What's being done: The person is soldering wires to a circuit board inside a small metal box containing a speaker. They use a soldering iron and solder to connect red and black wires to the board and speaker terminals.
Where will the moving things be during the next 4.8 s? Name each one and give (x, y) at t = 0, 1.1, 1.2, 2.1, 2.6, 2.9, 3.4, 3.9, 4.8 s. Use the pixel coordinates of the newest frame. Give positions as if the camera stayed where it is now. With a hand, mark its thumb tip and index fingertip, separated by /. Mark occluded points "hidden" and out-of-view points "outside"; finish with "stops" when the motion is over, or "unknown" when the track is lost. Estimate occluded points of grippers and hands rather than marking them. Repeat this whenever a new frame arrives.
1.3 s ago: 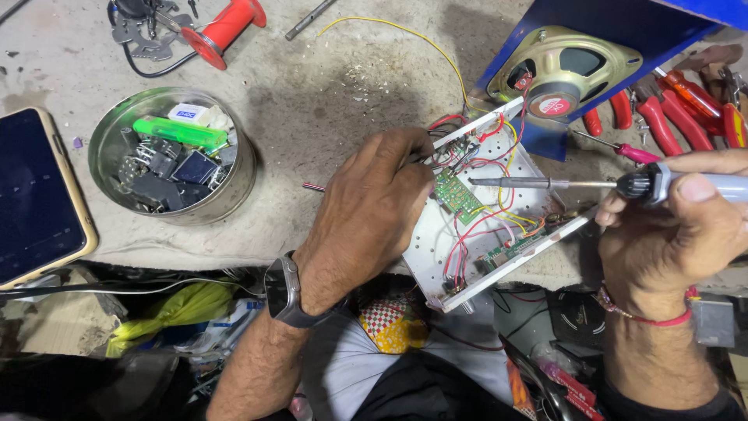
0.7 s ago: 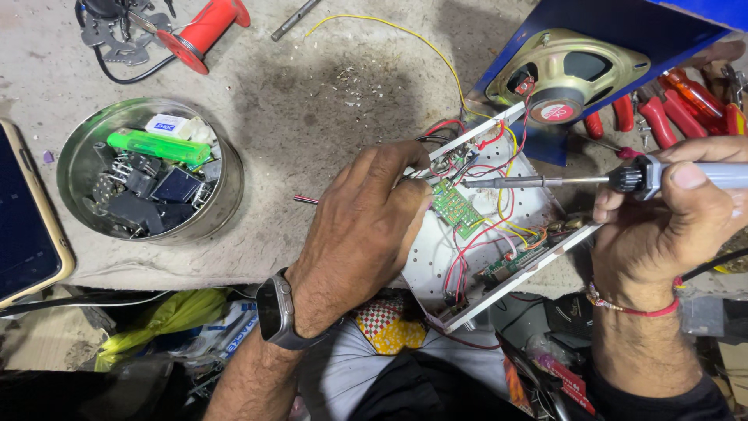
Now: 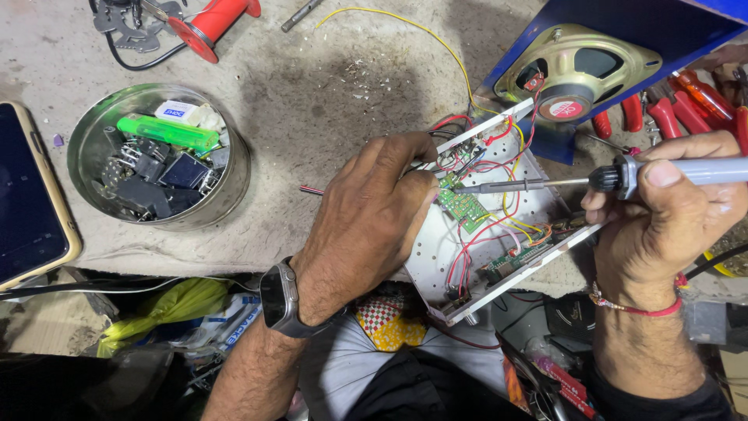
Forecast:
grey-handled soldering iron: (608, 179) (608, 207) (608, 210) (608, 212) (602, 220) (707, 195) (686, 227) outside hidden
left hand: (432, 197)/(425, 184) (429, 202)/(426, 189) (429, 202)/(425, 187) (428, 194)/(419, 186) (434, 198)/(423, 189) (431, 195)/(424, 182) (421, 195)/(416, 182) (385, 204)/(386, 195) (418, 197)/(415, 185)
right hand: (665, 167)/(660, 175) (670, 211)/(641, 199) (668, 219)/(650, 204) (665, 227)/(667, 208) (643, 245)/(646, 222) (742, 209)/(709, 202) outside/(730, 235) outside unknown

